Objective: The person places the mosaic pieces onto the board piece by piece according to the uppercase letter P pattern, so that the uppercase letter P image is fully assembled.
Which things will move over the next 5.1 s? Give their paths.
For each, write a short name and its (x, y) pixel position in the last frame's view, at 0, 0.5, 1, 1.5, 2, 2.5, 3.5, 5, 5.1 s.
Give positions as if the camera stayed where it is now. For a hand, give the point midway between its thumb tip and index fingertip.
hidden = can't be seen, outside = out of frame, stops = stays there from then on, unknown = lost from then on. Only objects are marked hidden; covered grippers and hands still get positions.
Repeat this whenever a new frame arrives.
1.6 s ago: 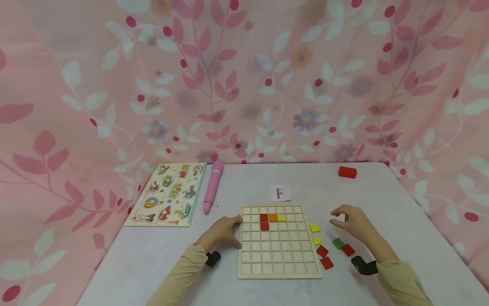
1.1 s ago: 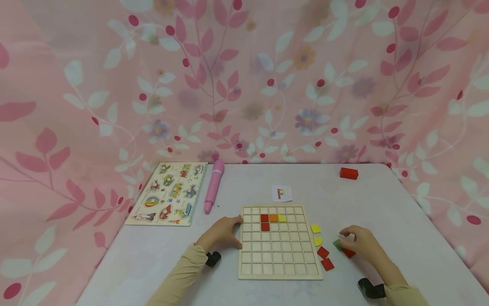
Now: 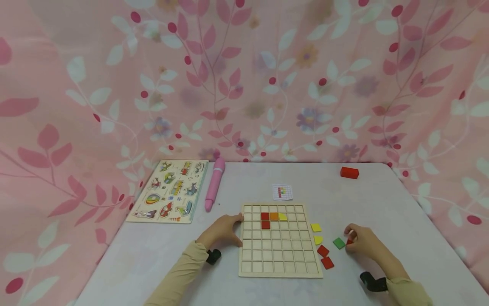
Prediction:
red square tile: (350, 242) (347, 236) (335, 228) (317, 222) (299, 220) (283, 224) (268, 233) stops
right hand: (346, 243) (340, 238) (327, 227) (311, 224) (294, 224) (278, 226) (263, 236) (267, 230) (269, 227)

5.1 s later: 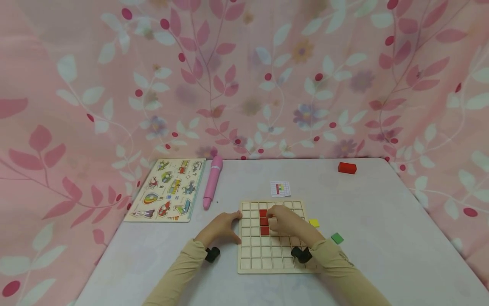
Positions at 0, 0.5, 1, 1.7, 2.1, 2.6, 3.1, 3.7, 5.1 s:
red square tile: (320, 246) (320, 246) (320, 246) (320, 246) (322, 247) (322, 246) (322, 245) (317, 236) (275, 233)
right hand: (267, 224) (290, 212) (317, 217) (319, 239) (318, 244) (319, 249) (319, 248) (314, 239) (270, 237)

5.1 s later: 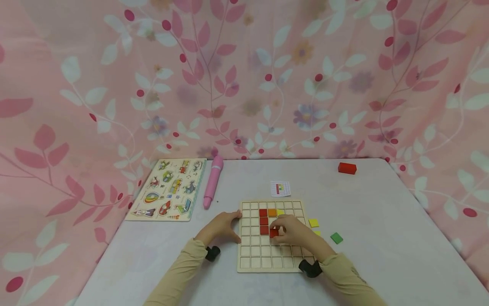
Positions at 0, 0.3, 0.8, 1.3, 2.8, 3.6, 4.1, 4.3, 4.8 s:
red square tile: (274, 233) (268, 235) (265, 239) stops
right hand: (270, 237) (264, 239) (263, 241) (262, 242) (283, 232) (315, 241) (324, 254) (322, 256) (323, 258)

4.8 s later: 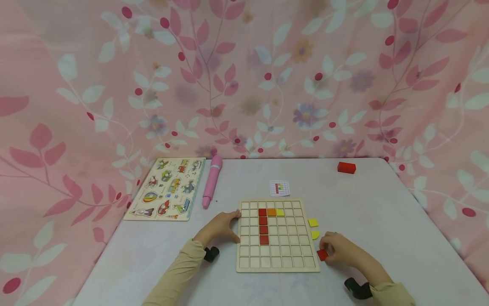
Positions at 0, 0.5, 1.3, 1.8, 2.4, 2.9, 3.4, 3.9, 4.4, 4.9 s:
red square tile: (322, 255) (319, 242) (293, 228) (275, 242) (270, 247) (265, 249) stops
right hand: (322, 258) (314, 244) (290, 232) (270, 245) (267, 250) (263, 253) (261, 254) (261, 254) (260, 251) (272, 236)

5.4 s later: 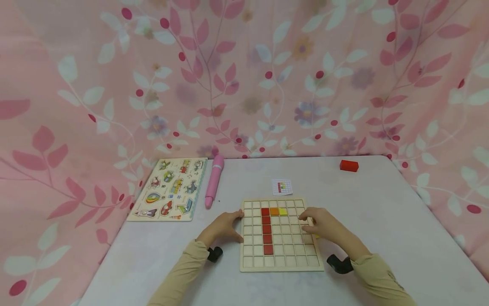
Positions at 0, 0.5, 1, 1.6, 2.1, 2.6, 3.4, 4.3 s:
green square tile: (339, 235) (339, 235) (339, 235) (337, 235) (338, 235) (336, 233) (312, 217) (284, 219)
right hand: (300, 225) (330, 225) (337, 236) (335, 239) (339, 241) (336, 236) (309, 220) (282, 219)

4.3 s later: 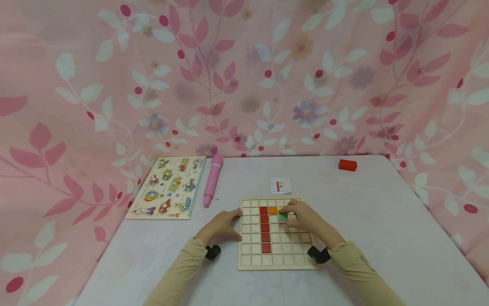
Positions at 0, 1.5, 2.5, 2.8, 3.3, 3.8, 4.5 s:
green square tile: (283, 218) (275, 228) stops
right hand: (280, 218) (273, 230) (305, 220) (314, 228) (313, 234) stops

